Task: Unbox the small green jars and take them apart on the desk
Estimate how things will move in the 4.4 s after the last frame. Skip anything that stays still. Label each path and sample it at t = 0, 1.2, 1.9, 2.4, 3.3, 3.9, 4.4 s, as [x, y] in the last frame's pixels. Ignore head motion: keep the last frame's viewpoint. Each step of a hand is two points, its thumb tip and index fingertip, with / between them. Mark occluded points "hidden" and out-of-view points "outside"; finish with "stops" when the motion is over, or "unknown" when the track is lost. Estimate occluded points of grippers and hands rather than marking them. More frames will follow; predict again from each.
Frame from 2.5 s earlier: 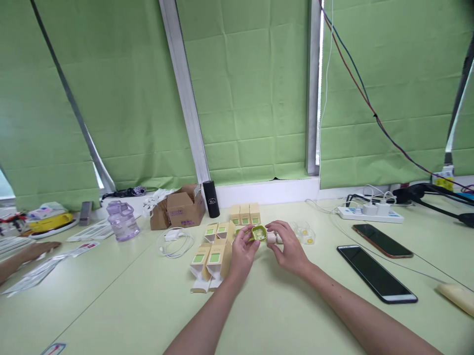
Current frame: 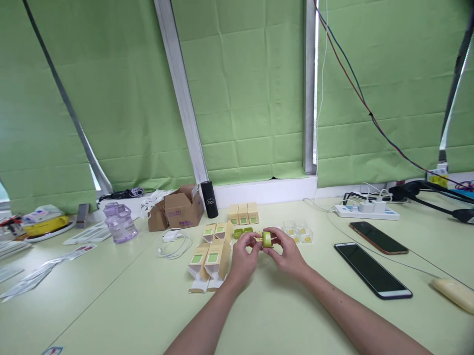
left hand: [261, 241]/[261, 238] [263, 247]/[264, 249] [259, 246]/[257, 230] [266, 249]/[262, 232] [264, 251]/[266, 236] stops
right hand: [266, 248]/[263, 232] [266, 253]/[262, 237] [269, 240]/[271, 222] [271, 248]/[264, 231] [273, 241]/[265, 241] [274, 242]/[266, 244] [274, 241]/[268, 245]

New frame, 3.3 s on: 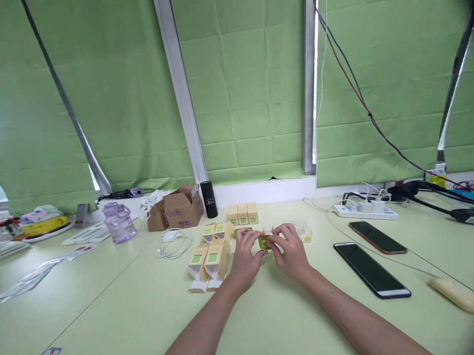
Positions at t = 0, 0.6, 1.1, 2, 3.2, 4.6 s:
green square jar lid: [264, 243] [265, 243] [265, 244] [264, 244] [257, 237] [245, 228]
left hand: [264, 251]/[266, 236] [265, 251]/[268, 237] [265, 251]/[268, 237] [261, 248]/[267, 235] [254, 244]/[257, 231] [246, 233]/[239, 224]
right hand: [273, 241]/[265, 240] [273, 242]/[266, 244] [274, 241]/[268, 245] [274, 240]/[269, 246] [270, 241]/[266, 246] [262, 233]/[259, 237]

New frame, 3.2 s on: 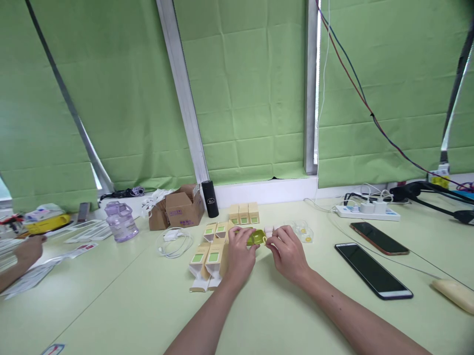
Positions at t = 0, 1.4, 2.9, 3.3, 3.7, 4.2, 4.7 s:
green square jar lid: [258, 237] [245, 228] [245, 227] [242, 234] [239, 240] stops
left hand: [255, 244]/[258, 231] [247, 232]/[240, 223] [248, 231]/[249, 231] [231, 241]/[238, 243] [235, 243]/[239, 247] stops
right hand: [271, 241]/[267, 246] [263, 233]/[260, 237] [270, 259]/[265, 261] stops

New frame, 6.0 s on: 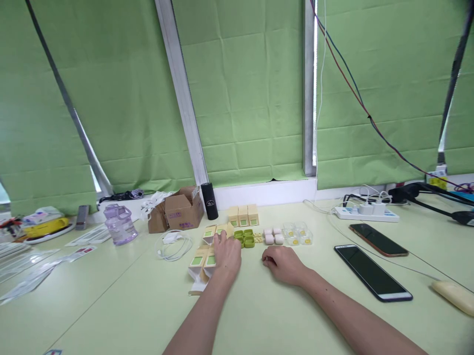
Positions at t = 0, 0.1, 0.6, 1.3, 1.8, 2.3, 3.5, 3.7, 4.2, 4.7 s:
small tan box with green label: [253, 216] [253, 216] [253, 216] [253, 216] [253, 216] [252, 214] [264, 256] [264, 256] [267, 257] [268, 257]
left hand: [231, 250]/[237, 253] [232, 250]/[237, 252] [233, 247]/[239, 248] [257, 255]/[263, 262] [265, 263]/[272, 269] [268, 268]/[276, 270] [252, 251]/[258, 240] [251, 251]/[258, 241] [256, 255]/[261, 241] [270, 270]/[264, 250]
right hand: [270, 262]/[265, 264] [270, 262]/[265, 264] [270, 262]/[265, 265] [268, 227]/[264, 224] [261, 222]/[255, 208] [261, 220]/[254, 214] [275, 256]/[272, 241] [277, 251]/[274, 243] [279, 244]/[275, 237] [280, 242]/[276, 236]

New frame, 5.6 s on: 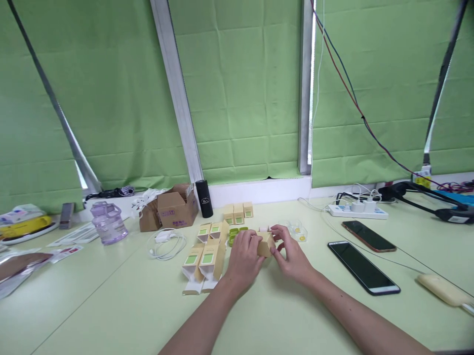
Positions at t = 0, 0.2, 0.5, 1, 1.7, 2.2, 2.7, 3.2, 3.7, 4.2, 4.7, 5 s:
right hand: [273, 248]/[271, 230] [273, 250]/[271, 230] [272, 254]/[269, 230] [275, 255]/[272, 229] [279, 249]/[276, 230] [283, 233]/[284, 222] [288, 240]/[279, 234] [278, 242]/[270, 236] [277, 254]/[268, 245] [273, 252]/[269, 244] [270, 247]/[268, 247] [270, 242]/[273, 247]

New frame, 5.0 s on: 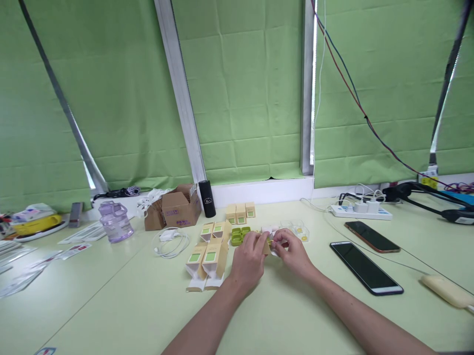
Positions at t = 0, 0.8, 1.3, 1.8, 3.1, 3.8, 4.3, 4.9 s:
small tan box with green label: [264, 246] [259, 236] [253, 230] [253, 233] [265, 238] [269, 231] stops
small jar with green lid: hidden [276, 235] [278, 244] [275, 252] stops
left hand: [261, 255]/[269, 233] [253, 246]/[255, 224] [253, 232]/[241, 218] [248, 231]/[245, 225] [256, 232]/[258, 224] [267, 243]/[261, 227] [267, 244]/[262, 229] [265, 245]/[261, 231]
right hand: [272, 241]/[274, 246] [284, 226]/[285, 232] [281, 230]/[282, 235] [275, 239]/[276, 244] [272, 245]/[267, 232] [272, 237]/[273, 227] [271, 239]/[273, 228] [270, 242]/[272, 229]

